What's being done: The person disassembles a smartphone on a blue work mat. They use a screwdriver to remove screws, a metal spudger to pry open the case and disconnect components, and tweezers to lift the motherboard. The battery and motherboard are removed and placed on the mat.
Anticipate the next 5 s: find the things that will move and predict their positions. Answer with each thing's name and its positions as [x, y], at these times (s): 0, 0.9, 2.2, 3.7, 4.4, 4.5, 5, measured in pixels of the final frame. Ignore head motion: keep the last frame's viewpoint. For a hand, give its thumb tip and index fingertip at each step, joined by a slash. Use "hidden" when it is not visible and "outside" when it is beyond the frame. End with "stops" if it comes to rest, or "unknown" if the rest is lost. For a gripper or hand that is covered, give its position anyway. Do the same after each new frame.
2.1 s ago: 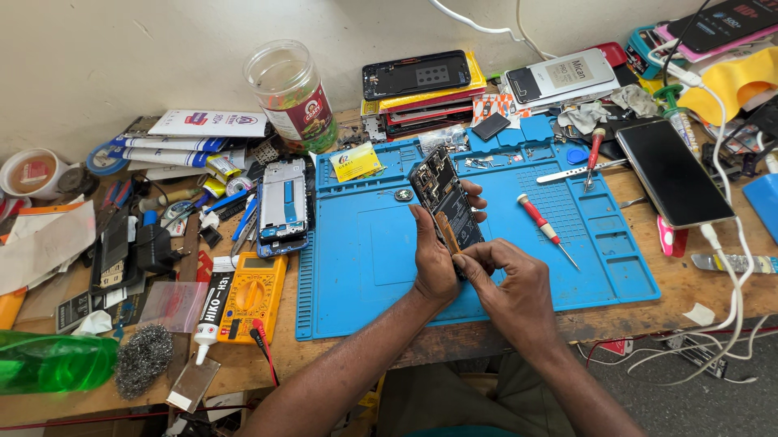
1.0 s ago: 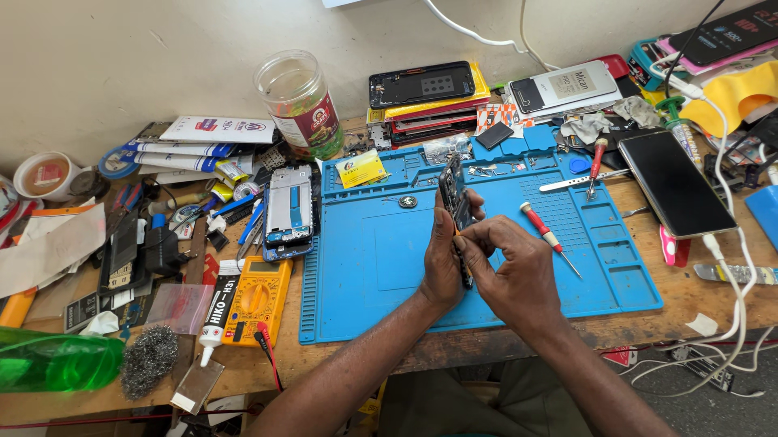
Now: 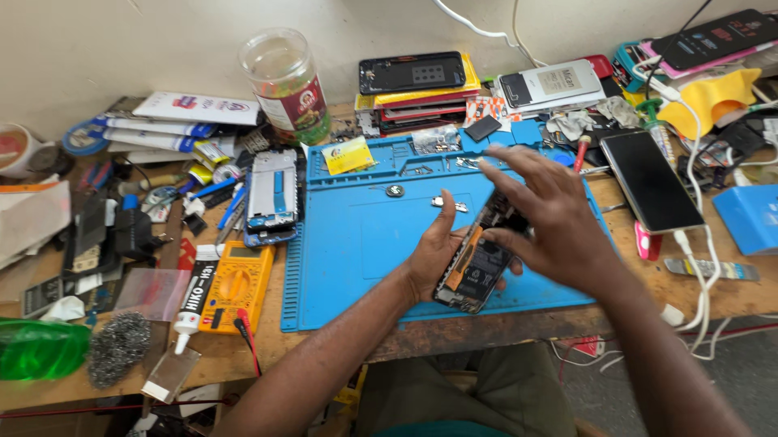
opened smartphone with exposed battery: [483, 252] [491, 262] [496, 268] stops
orange battery pull tab: [463, 255] [488, 235] stops
left hand: [441, 191]/[516, 234] [476, 224]/[480, 229] [480, 225]/[486, 233] stops
right hand: [491, 236]/[486, 175] [511, 249]/[507, 235] [509, 246]/[502, 238] [511, 260]/[506, 246] [500, 257]/[500, 245] [498, 254]/[499, 242] [500, 245]/[496, 232]

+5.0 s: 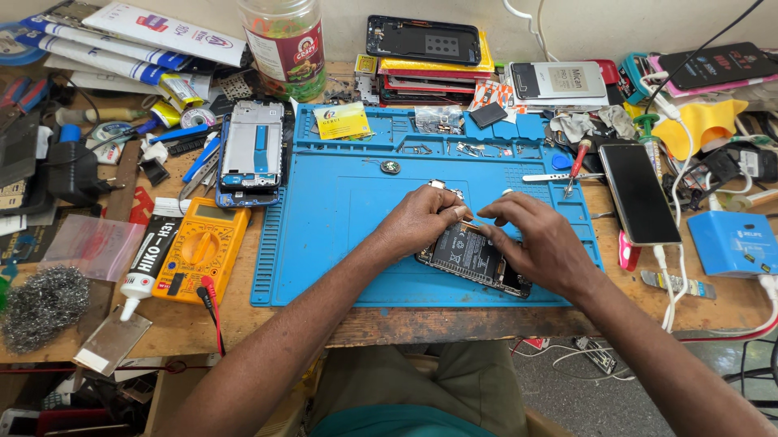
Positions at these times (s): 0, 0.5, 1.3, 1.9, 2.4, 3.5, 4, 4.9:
opened smartphone with exposed battery: [474, 259] [471, 261] [470, 262] [471, 263] [474, 258] [450, 336] [447, 374] [438, 409]
orange battery pull tab: [473, 226] hidden hidden hidden [469, 229] [445, 366] [439, 432] outside
left hand: [464, 211]/[465, 220] [464, 214]/[462, 222] [467, 213]/[467, 220] [465, 213]/[461, 223] [462, 212]/[458, 215] [435, 326]/[452, 277] [441, 372]/[452, 317] [419, 418]/[438, 365]
right hand: [486, 231]/[484, 217] [480, 236]/[466, 222] [478, 232]/[464, 219] [470, 237]/[474, 225] [487, 216]/[479, 208] [483, 337]/[482, 330] [443, 399]/[462, 406] outside

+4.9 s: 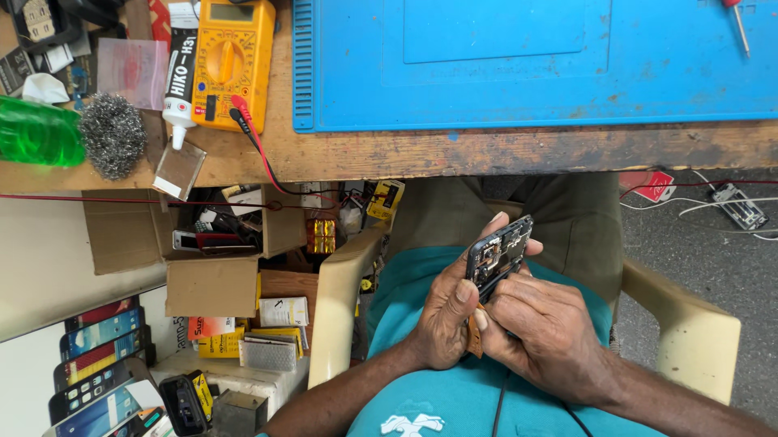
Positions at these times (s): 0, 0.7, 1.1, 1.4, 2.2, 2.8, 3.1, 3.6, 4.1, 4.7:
opened smartphone with exposed battery: [496, 273] [473, 276] [455, 272] [446, 274] [461, 272] [449, 272] [449, 267] [454, 273] [406, 132] [398, 67]
orange battery pull tab: [475, 335] [513, 299] [470, 274] hidden hidden hidden hidden hidden hidden hidden
left hand: [467, 284]/[502, 223] [428, 248]/[464, 198] [414, 254]/[442, 197] [415, 258]/[430, 199] [429, 256]/[448, 204] [403, 248]/[451, 209] [400, 245]/[466, 219] [442, 279]/[464, 227] [357, 101]/[419, 45] [361, 30]/outside
right hand: [482, 317]/[499, 325] [511, 310]/[509, 313] [519, 305]/[513, 272] [487, 321]/[487, 303] [466, 337]/[476, 337] [527, 297]/[524, 304] [530, 270]/[538, 258] [581, 249]/[598, 218] outside outside

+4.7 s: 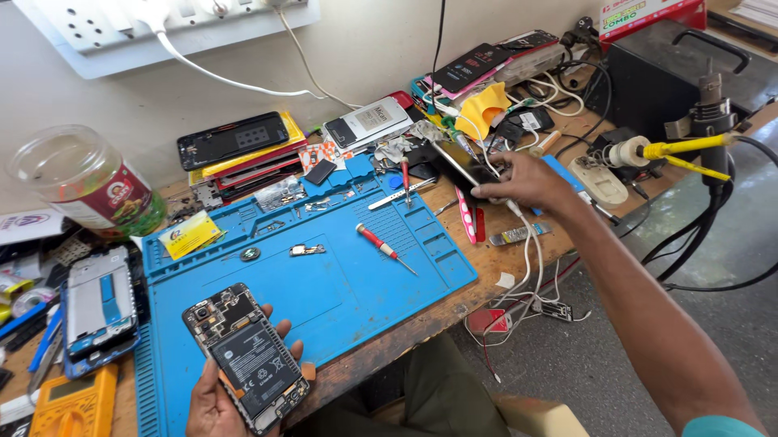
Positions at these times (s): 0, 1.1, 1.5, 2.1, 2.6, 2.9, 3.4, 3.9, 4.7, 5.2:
opened smartphone with exposed battery: [246, 357] [279, 351] [286, 349] [307, 360] [352, 395] [319, 376] [328, 355] [328, 353] [328, 355] [337, 347]
flat metal spudger with wrapped grip: [519, 234] hidden hidden [401, 325] [379, 351] [395, 350] [407, 313] [398, 321] [404, 309] [411, 314]
black-screen smartphone with white charging cable: [464, 170] [441, 203] stops
left hand: [210, 350]/[236, 308] [280, 366]/[279, 308] [258, 347]/[280, 303] [254, 341]/[313, 314] [257, 353]/[351, 347] [252, 410]/[294, 333] [253, 368]/[301, 318] [258, 366]/[305, 316] [265, 364]/[315, 319] [266, 351]/[319, 309]
right hand: [477, 198]/[492, 163] [425, 253]/[420, 243] [478, 247]/[478, 239] [414, 329]/[400, 287] [370, 338]/[349, 327] [374, 349]/[371, 323] [380, 326]/[379, 305] [376, 333]/[370, 316] [383, 331]/[379, 315] [388, 332]/[386, 318]

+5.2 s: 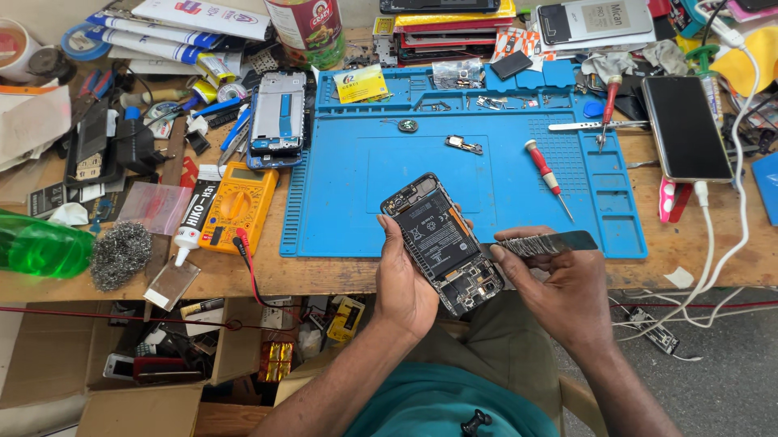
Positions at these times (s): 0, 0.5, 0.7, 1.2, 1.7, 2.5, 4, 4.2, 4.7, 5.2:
opened smartphone with exposed battery: [442, 244] [440, 243] [441, 243] [443, 249] [440, 252] [442, 255] [441, 248] [442, 253] [444, 250] [456, 257]
flat metal spudger with wrapped grip: [541, 245] [530, 244] [510, 246] [535, 225] [538, 236] [537, 245] [534, 259] [577, 241] [510, 217] [531, 216]
left hand: [378, 216]/[437, 201] [382, 217]/[436, 204] [387, 216]/[443, 204] [385, 214]/[449, 209] [399, 222]/[441, 217] [453, 243]/[448, 231] [413, 224]/[429, 213] [403, 222]/[433, 214] [397, 221]/[434, 212] [398, 223]/[456, 219]
right hand: [499, 254]/[501, 239] [494, 255]/[494, 240] [486, 254]/[489, 233] [499, 247]/[499, 234] [502, 254]/[500, 238] [504, 265]/[500, 253] [491, 251]/[491, 235] [537, 216]/[523, 202] [470, 218]/[470, 221] [487, 223]/[483, 230]

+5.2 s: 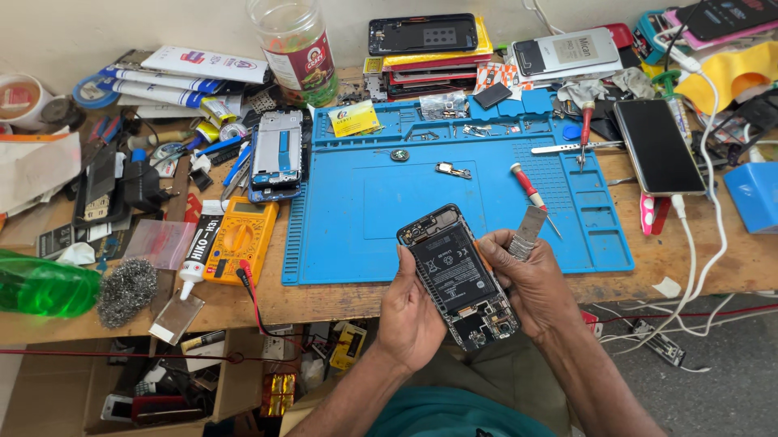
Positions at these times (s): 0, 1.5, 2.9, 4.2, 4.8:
opened smartphone with exposed battery: [457, 277] [445, 290] [448, 293] [441, 296] [442, 294]
flat metal spudger with wrapped grip: [526, 235] [517, 260] [524, 252] [519, 267] [506, 281]
left hand: [400, 247]/[455, 241] [390, 259]/[455, 240] [393, 267]/[465, 258] [375, 266]/[450, 256] [380, 268]/[446, 260]
right hand: [484, 243]/[482, 251] [475, 267]/[467, 261] [480, 266]/[473, 258] [485, 268]/[487, 250] [478, 274]/[483, 254]

